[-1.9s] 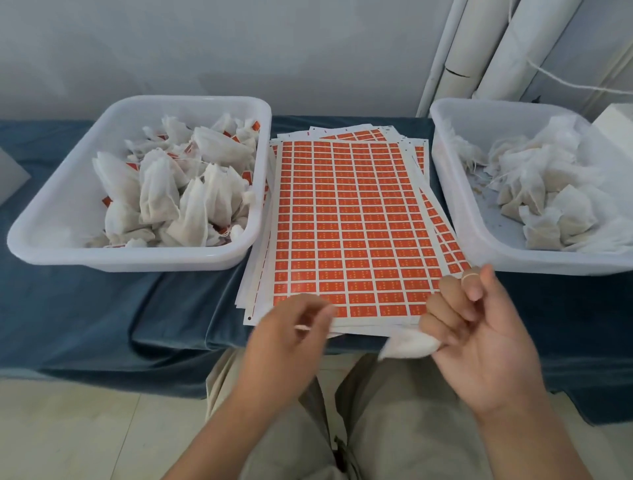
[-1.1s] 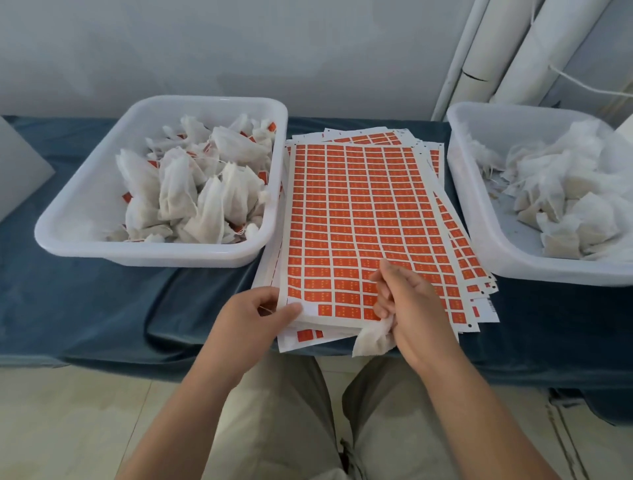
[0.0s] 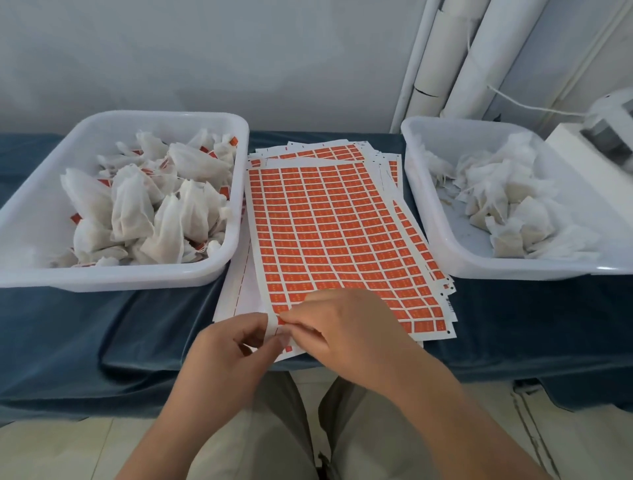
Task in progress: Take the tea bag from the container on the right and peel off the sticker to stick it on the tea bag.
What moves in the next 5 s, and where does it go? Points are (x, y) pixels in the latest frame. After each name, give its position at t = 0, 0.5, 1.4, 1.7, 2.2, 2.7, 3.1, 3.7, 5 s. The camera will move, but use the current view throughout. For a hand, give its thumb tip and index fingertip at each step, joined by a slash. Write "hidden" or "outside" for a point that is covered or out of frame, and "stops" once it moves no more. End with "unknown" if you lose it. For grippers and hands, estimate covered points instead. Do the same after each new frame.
white tea bag with string: hidden hidden (363, 338) (349, 342) (363, 310) (337, 313) (335, 310) (328, 323) (280, 350)
orange sticker with white back: (285, 319) (283, 316) (349, 270) (339, 273) (312, 275) (331, 274) (335, 281) (337, 283) (331, 305)
left hand: (286, 331)/(282, 351) (280, 325)/(264, 356) (265, 320)/(247, 289) (338, 279)/(353, 290) (312, 272)/(311, 275) (335, 273)/(344, 272) (342, 278)/(354, 281) (333, 258)/(360, 272) (331, 289)/(328, 308)
right hand: (283, 326)/(280, 323) (281, 327)/(286, 331) (361, 259)/(351, 260) (353, 263)/(341, 264) (352, 263)/(344, 240) (341, 276)/(335, 274) (337, 267)/(333, 267) (341, 265)/(334, 267) (339, 274)/(331, 282)

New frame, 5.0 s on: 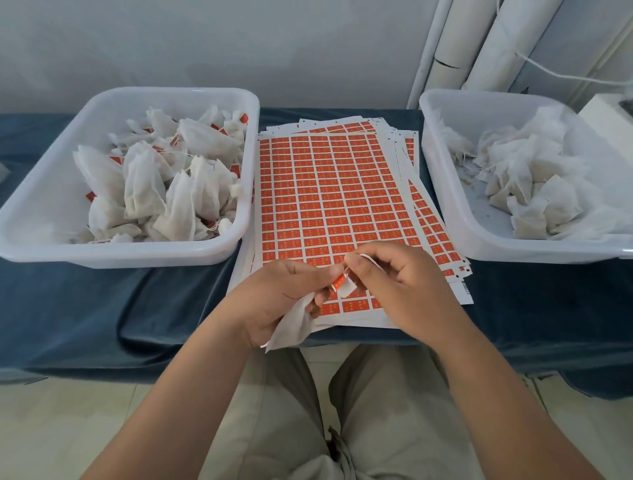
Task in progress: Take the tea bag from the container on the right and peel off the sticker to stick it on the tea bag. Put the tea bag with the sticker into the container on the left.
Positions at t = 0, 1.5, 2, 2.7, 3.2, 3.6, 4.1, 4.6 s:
white tea bag with string: (292, 327) (322, 346) (311, 344) (141, 130) (150, 134) (156, 137) (162, 140) (162, 140)
white tea bag with string: hidden hidden hidden hidden hidden (529, 212) (480, 173) (354, 248)
orange sticker with white back: (343, 285) (339, 274) (342, 279) (134, 66) hidden hidden hidden hidden
left hand: (343, 268)/(341, 287) (334, 262)/(349, 273) (342, 269)/(349, 279) (121, 63)/(126, 58) (138, 63)/(138, 47) (230, 129)/(237, 122) (378, 236)/(389, 237) (361, 231)/(387, 251)
right hand: (352, 251)/(344, 261) (340, 274)/(339, 297) (345, 277)/(335, 302) (355, 283)/(343, 311) (508, 189)/(494, 197) (519, 174)/(505, 193) (508, 175)/(525, 143) (375, 269)/(364, 255)

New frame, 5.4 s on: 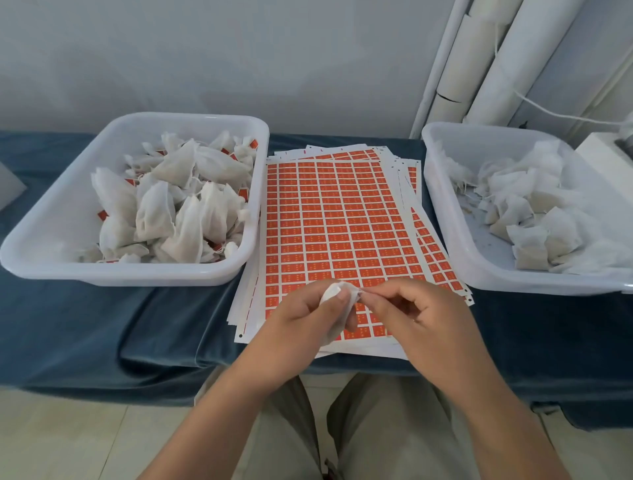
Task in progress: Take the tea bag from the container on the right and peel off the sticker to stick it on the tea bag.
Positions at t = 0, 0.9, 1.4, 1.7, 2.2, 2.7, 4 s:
sheet of orange stickers: (335, 243) (335, 243) (335, 243) (338, 249) (340, 255) (345, 253) (343, 249)
white tea bag with string: (338, 305) (330, 379) (371, 346) hidden hidden hidden (373, 330)
orange sticker with white back: hidden (295, 316) (295, 316) (295, 316) (296, 314) (311, 302) (343, 283)
left hand: (343, 283)/(352, 321) (346, 318)/(350, 357) (239, 306)/(254, 298) (287, 331)/(279, 313) (290, 323)/(294, 316) (284, 324)/(279, 301) (336, 281)/(337, 292)
right hand: (367, 301)/(363, 305) (393, 293)/(380, 312) (369, 260)/(348, 269) (302, 297)/(301, 295) (296, 322)/(297, 314) (318, 293)/(316, 299) (374, 263)/(374, 233)

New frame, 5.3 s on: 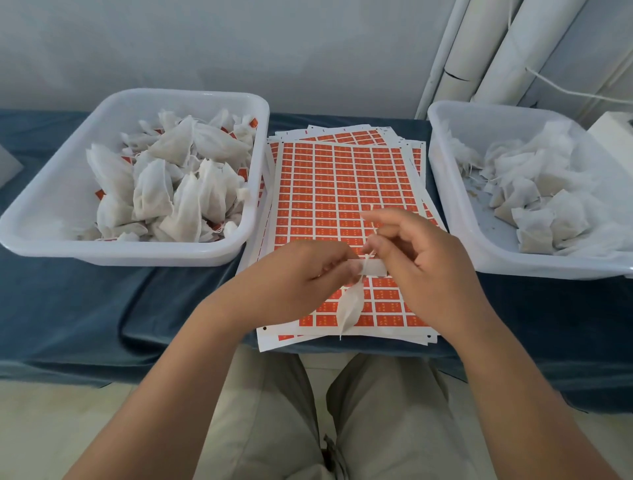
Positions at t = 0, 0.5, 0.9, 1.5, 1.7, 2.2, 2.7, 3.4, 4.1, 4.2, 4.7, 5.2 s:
white tea bag with string: (349, 307) (348, 300) (329, 315) (312, 325) (313, 324) (301, 337) (295, 344) (301, 331) (317, 331) (305, 308) (233, 173) (201, 139)
orange sticker with white back: (369, 267) (364, 262) (348, 272) (346, 281) (345, 280) (343, 295) (341, 302) (335, 289) (339, 283) (337, 283) (214, 77) hidden
left hand: (361, 260)/(361, 276) (341, 240)/(362, 264) (345, 261)/(350, 267) (342, 264)/(349, 271) (331, 263)/(344, 270) (340, 282)/(348, 298) (338, 291)/(343, 308) (330, 275)/(332, 287) (337, 274)/(343, 283) (332, 273)/(339, 284) (206, 74)/(224, 85) (172, 131)/(191, 118)
right hand: (371, 237)/(360, 211) (377, 230)/(370, 214) (364, 253)/(357, 241) (350, 271)/(345, 252) (352, 270)/(346, 249) (344, 280)/(336, 262) (340, 284)/(338, 264) (363, 247)/(386, 219) (343, 283)/(331, 294) (341, 286)/(333, 300) (367, 268)/(327, 278) (413, 271)/(374, 290)

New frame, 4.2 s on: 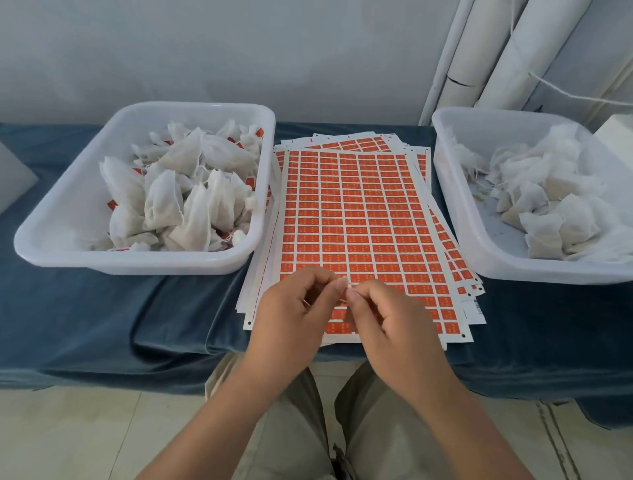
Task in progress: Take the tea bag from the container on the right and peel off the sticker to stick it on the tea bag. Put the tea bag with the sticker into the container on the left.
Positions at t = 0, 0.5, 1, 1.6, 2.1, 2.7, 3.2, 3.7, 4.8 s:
white tea bag with string: (313, 315) (248, 186) (212, 152) (244, 145) stops
white tea bag with string: hidden hidden hidden hidden (556, 225) (464, 226) (543, 202) (378, 276) (356, 309)
orange sticker with white back: (345, 291) (224, 92) hidden hidden hidden hidden hidden hidden hidden
left hand: (340, 281)/(347, 291) (216, 89)/(233, 99) (181, 143)/(199, 130) (176, 135)/(160, 127) (220, 151)/(223, 151) (435, 277)/(441, 261) (402, 278)/(410, 275) (404, 268)/(418, 266) (377, 275)/(382, 294)
right hand: (349, 294)/(342, 307) (375, 275)/(336, 286) (422, 278)/(382, 297) (530, 221)/(516, 216) (549, 211)/(539, 209) (488, 205)/(487, 192) (565, 184)/(562, 162) (400, 279)/(383, 251) (414, 251)/(403, 281)

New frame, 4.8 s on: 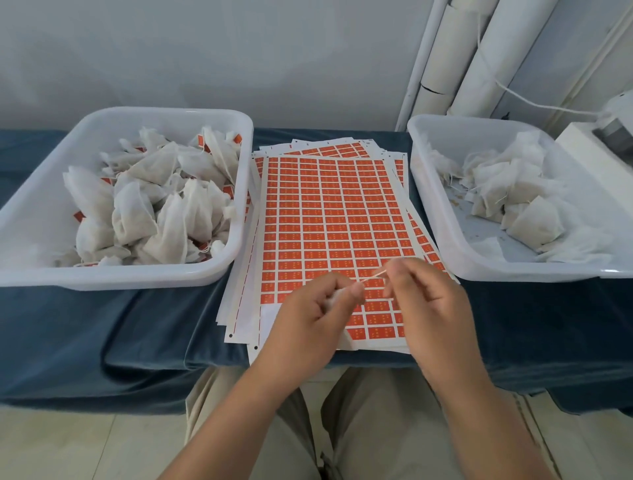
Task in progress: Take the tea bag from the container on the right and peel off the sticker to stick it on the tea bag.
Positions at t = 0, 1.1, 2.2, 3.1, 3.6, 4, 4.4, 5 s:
sheet of orange stickers: (333, 243) (336, 251) (331, 255) (328, 260) (328, 261) (329, 262) (328, 253) (334, 250)
white tea bag with string: (339, 319) hidden hidden hidden hidden hidden (364, 361) (362, 350)
orange sticker with white back: (293, 304) (293, 304) (284, 312) (281, 315) (276, 311) (282, 311) (316, 282) (314, 267)
left hand: (359, 283)/(365, 301) (279, 306)/(266, 290) (277, 318)/(285, 314) (277, 325)/(277, 323) (272, 317)/(278, 314) (271, 319)/(268, 331) (250, 313)/(244, 304) (307, 269)/(319, 278)
right hand: (394, 259)/(384, 289) (327, 261)/(314, 278) (284, 320)/(297, 319) (282, 314)/(291, 318) (274, 317)/(273, 305) (283, 308)/(284, 313) (331, 266)/(324, 273) (367, 254)/(345, 243)

